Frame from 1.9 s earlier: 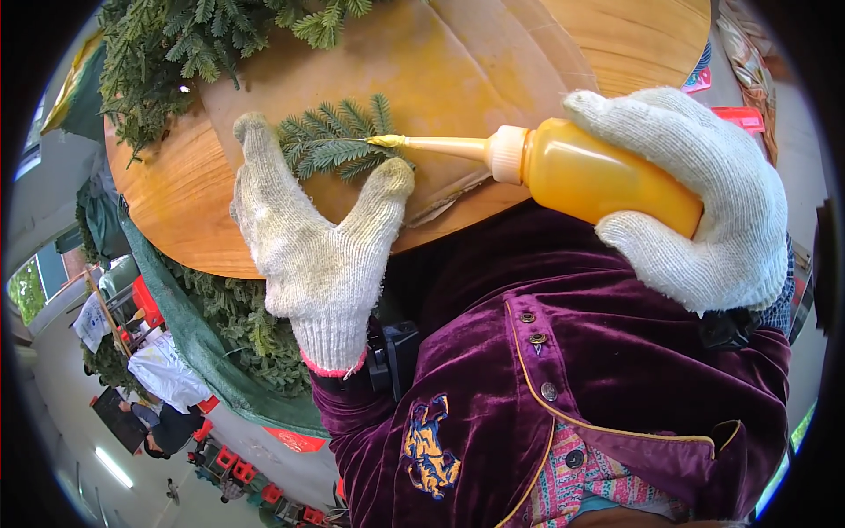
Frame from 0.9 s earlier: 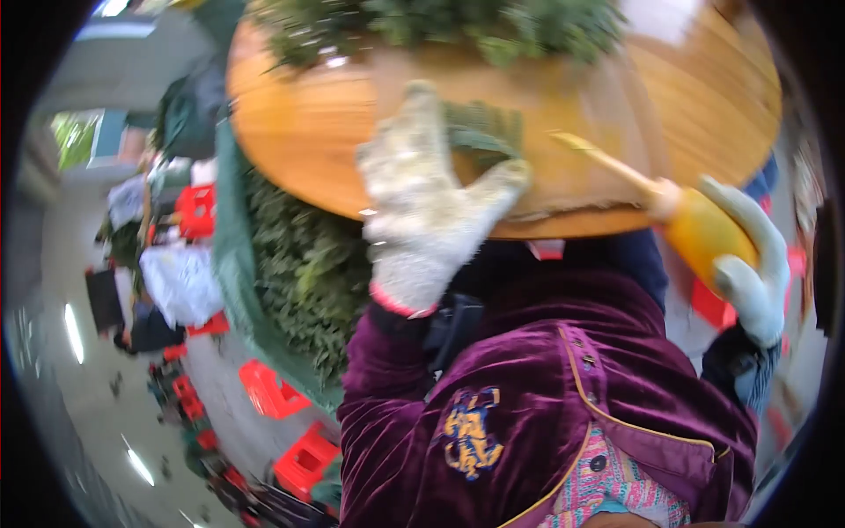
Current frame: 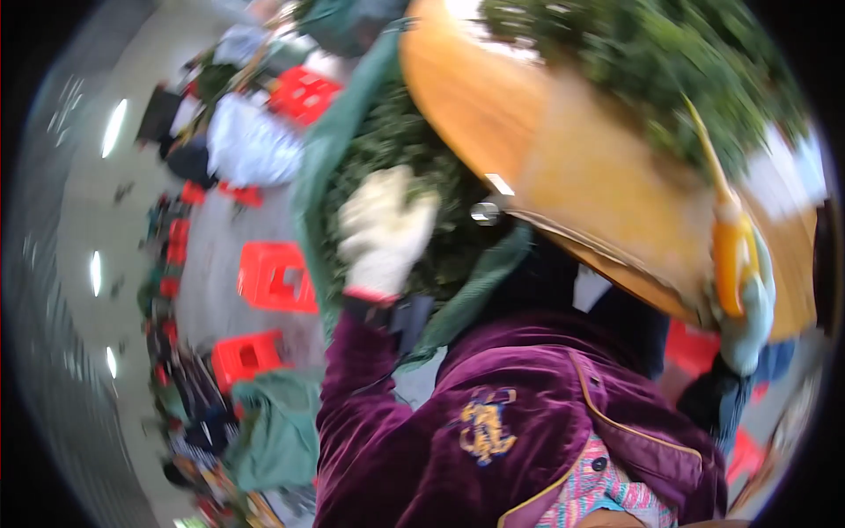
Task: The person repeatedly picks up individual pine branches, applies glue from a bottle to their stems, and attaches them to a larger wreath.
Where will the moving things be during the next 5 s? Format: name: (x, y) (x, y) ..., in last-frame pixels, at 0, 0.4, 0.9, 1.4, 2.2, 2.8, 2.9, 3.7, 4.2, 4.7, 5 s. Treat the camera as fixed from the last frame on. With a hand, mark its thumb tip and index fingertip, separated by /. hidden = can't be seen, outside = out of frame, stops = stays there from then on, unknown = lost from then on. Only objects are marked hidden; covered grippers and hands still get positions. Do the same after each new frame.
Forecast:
yellow glue squeeze bottle: (731, 244) (762, 263) (751, 281) (754, 281) (758, 269) (741, 261) (745, 246) (649, 134) (649, 132) (650, 133) (682, 196)
small pine sprig: hidden hidden hidden outside (609, 159) (609, 159) (609, 159) (609, 161) (591, 157) stops
left hand: (428, 193)/(404, 173) (461, 103)/(455, 76) (567, 19)/outside outside (564, 156)/(555, 87) (564, 157)/(581, 107) (570, 165)/(587, 113) (571, 173)/(599, 119) (568, 172)/(564, 127) (579, 162)/(555, 136) (580, 166)/(561, 136)
right hand: (757, 270)/(743, 224) (771, 305)/(738, 234) (768, 312)/(731, 254) (775, 310)/(733, 250) (771, 301)/(739, 250) (757, 284)/(744, 246) (764, 273)/(739, 228) (663, 143)/(646, 124) (667, 141)/(642, 132) (670, 136)/(642, 126) (687, 220)/(693, 174)

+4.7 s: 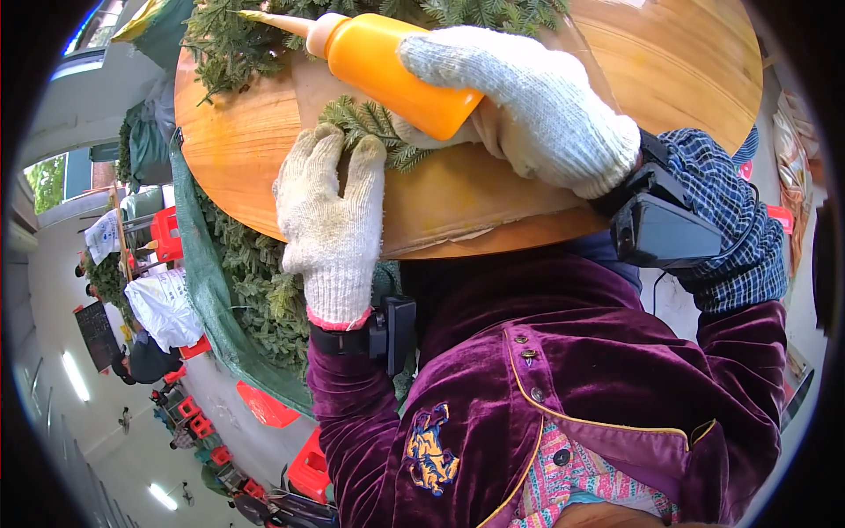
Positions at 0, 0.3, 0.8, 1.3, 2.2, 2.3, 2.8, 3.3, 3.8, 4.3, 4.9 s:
yellow glue squeeze bottle: (385, 69) (486, 102) (512, 157) (515, 166) (505, 163) (508, 163) (522, 163) (542, 141) (575, 135) (609, 118) (630, 104)
small pine sprig: (374, 128) (386, 125) (385, 121) (391, 121) (390, 121) (392, 122) (393, 121) (390, 127) (381, 137) (384, 138) (387, 134)
right hand: (397, 55)/(383, 62) (507, 139)/(489, 54) (542, 203)/(518, 108) (541, 207)/(517, 119) (552, 199)/(512, 117) (556, 200)/(514, 117) (580, 205)/(529, 117) (597, 176)/(529, 93) (628, 170)/(561, 91) (658, 146)/(600, 73) (661, 119)/(622, 61)

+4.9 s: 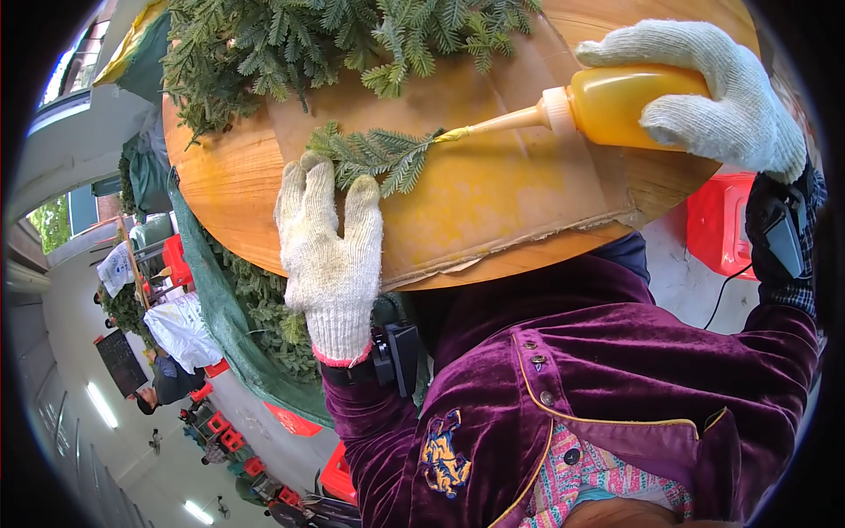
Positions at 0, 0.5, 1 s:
yellow glue squeeze bottle: (618, 106) (625, 89) (590, 11)
small pine sprig: (374, 156) (373, 144) (290, 250)
left hand: (363, 187)/(321, 166) (359, 170)/(348, 170) (280, 275)/(274, 273)
right hand: (653, 121)/(606, 56) (682, 87)/(600, 31) (637, 1)/(567, 2)

